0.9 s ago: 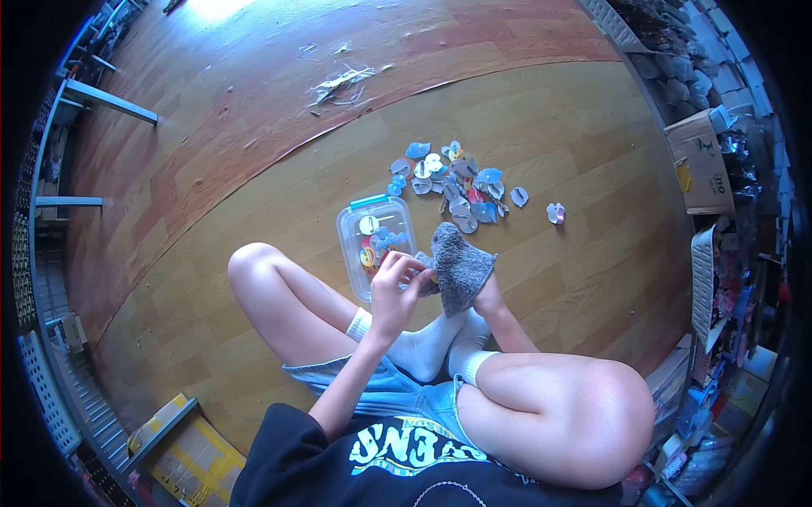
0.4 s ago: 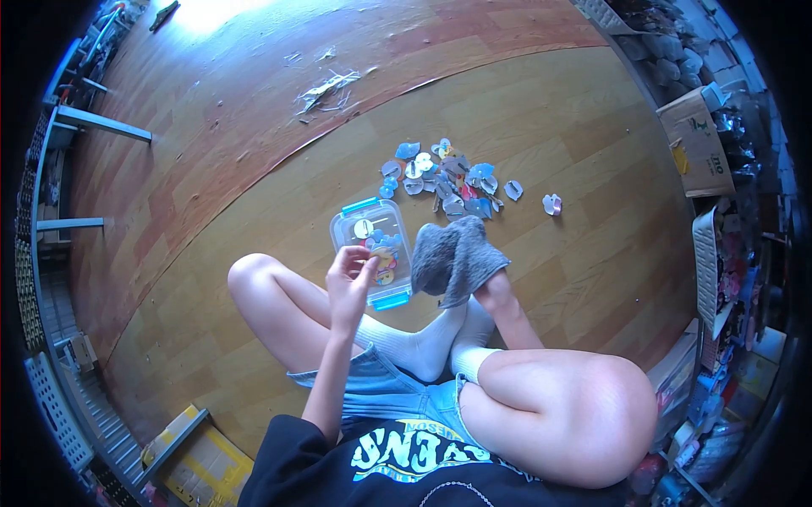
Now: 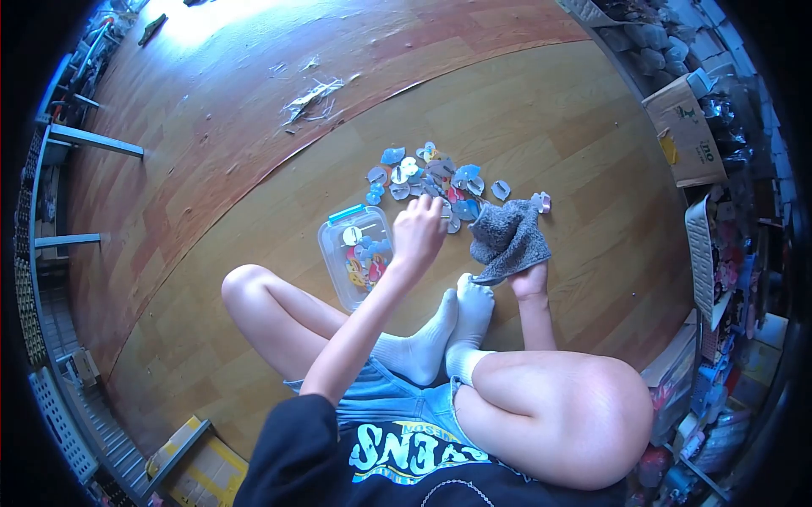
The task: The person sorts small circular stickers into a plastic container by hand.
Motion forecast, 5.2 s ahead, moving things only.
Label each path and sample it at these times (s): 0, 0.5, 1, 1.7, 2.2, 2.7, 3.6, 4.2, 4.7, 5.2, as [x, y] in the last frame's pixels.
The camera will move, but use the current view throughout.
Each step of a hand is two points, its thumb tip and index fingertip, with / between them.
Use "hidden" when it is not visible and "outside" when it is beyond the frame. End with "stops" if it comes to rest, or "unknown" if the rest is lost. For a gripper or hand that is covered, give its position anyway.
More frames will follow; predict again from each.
gray knitted cloth: [509, 240] [480, 255] [451, 270] [456, 265] [457, 260] [477, 253] [455, 257] [441, 266] [435, 273] [437, 274]
yellow cartoon sticker: hidden [461, 243] [428, 271] [431, 268] [364, 245] hidden hidden hidden hidden hidden
blue cartoon sticker: hidden hidden hidden hidden hidden hidden [420, 248] [403, 254] [405, 266] [409, 269]
left hand: [442, 223]/[438, 208] [462, 255]/[456, 220] [431, 282]/[427, 263] [433, 283]/[429, 263] [355, 240]/[354, 234] [386, 242]/[380, 232] [435, 264]/[427, 238] [398, 268]/[392, 248] [406, 277]/[398, 257] [409, 279]/[405, 270]
right hand: [531, 228]/[514, 213] [498, 243]/[477, 230] [448, 270]/[439, 244] [437, 266]/[435, 255] [476, 248]/[466, 234] [497, 237]/[482, 225] [453, 268]/[447, 240] [447, 261]/[440, 245] [428, 278]/[422, 251] [428, 287]/[423, 259]

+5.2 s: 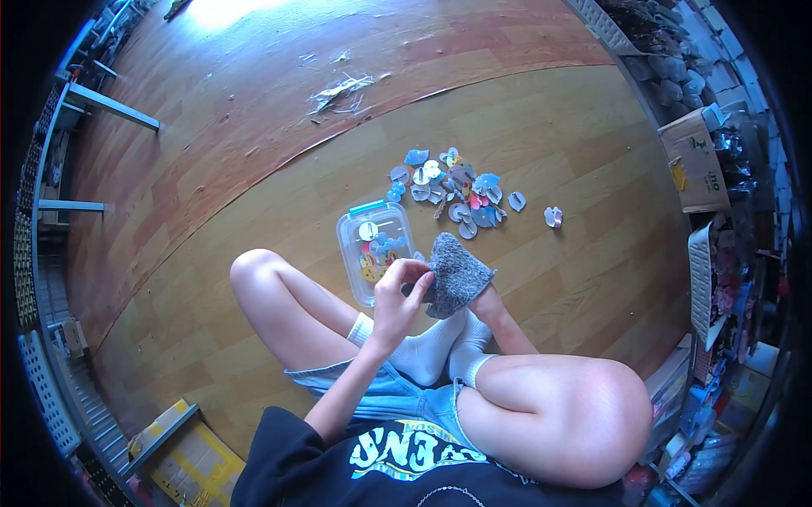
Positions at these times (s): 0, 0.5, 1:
gray knitted cloth: [454, 275] [450, 279] [507, 257]
blue cartoon sticker: [429, 267] [425, 275] [382, 249]
left hand: [430, 276]/[426, 267] [428, 283]/[423, 271] [439, 226]/[443, 211]
right hand: [444, 287]/[442, 260] [441, 284]/[443, 256] [527, 253]/[520, 238]

